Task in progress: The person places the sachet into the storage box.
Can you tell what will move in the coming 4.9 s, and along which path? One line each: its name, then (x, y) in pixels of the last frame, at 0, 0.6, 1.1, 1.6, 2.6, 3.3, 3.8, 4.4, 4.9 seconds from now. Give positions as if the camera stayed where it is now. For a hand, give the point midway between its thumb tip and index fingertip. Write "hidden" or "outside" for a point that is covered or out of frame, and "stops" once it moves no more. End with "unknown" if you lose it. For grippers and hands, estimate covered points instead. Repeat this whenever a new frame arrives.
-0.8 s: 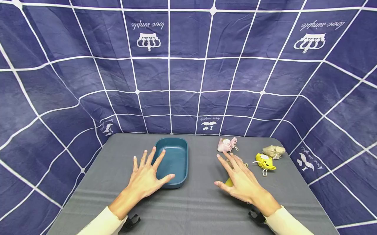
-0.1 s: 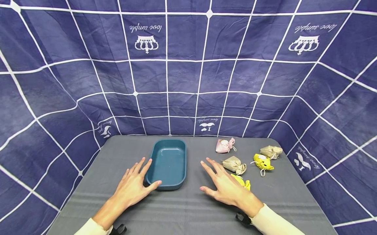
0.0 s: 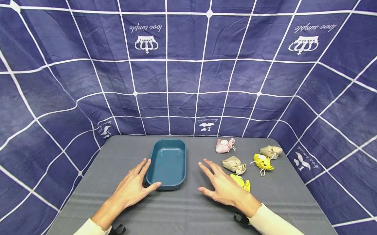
teal storage box: (168, 164) (168, 165) (175, 164) (181, 164) (191, 165) stops
left hand: (152, 173) (153, 174) (159, 174) (167, 175) (178, 172) stops
right hand: (196, 178) (185, 182) (185, 184) (193, 184) (204, 184) (224, 180) (233, 184) stops

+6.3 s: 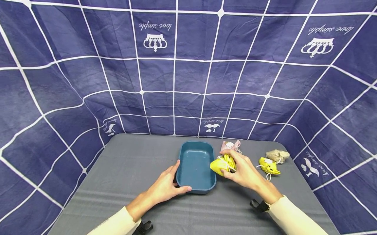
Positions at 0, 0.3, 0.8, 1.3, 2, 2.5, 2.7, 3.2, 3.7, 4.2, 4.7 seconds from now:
yellow sachet: (222, 165) (216, 157) (205, 149) (196, 145) (191, 149) stops
right hand: (221, 164) (216, 156) (203, 147) (193, 145) (187, 148) (187, 146) (188, 146) (197, 145) (214, 151) (229, 160) (236, 165)

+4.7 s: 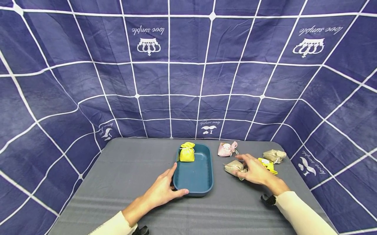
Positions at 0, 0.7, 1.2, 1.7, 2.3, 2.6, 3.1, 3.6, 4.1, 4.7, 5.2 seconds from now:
beige sachet: (234, 168) (234, 168) (232, 167) (230, 166) (229, 163) (228, 160) (224, 154) (211, 152) (198, 153) (188, 155) (187, 158)
right hand: (233, 167) (229, 169) (227, 166) (226, 164) (228, 162) (228, 160) (222, 154) (209, 151) (196, 154) (187, 155) (184, 158)

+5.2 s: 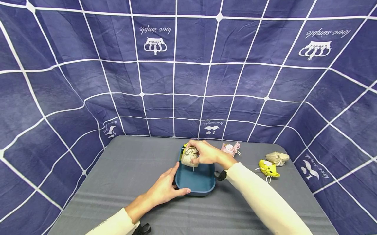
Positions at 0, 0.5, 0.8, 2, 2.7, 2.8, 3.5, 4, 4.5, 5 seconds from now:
pink sachet: (230, 149) (230, 149) (230, 149) (230, 149) (230, 150) (229, 150) (230, 151) (230, 148) (227, 147) (218, 150)
right hand: (187, 157) (185, 156) (186, 154) (223, 148) (227, 150) (226, 151) (226, 151) (226, 149) (222, 147) (214, 151)

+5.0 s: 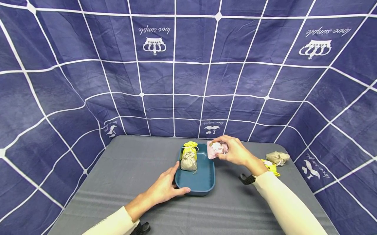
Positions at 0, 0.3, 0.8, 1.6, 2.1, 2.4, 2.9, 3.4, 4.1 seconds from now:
pink sachet: (216, 149) (211, 152) (205, 157) (195, 167) (190, 170) (189, 170) (188, 173) stops
right hand: (213, 150) (209, 153) (202, 158) (192, 169) (188, 172) (187, 173) (187, 171) (188, 167) (202, 163)

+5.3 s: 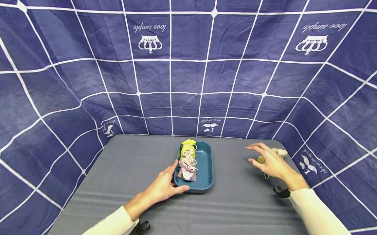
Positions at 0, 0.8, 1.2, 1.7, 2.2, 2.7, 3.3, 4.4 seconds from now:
yellow sachet: (262, 161) (264, 163) (263, 163) (260, 166) (255, 168) (255, 171) (259, 179) (229, 156)
right hand: (247, 156) (260, 161) (258, 165) (256, 166) (252, 169) (248, 169) (252, 179) (225, 156)

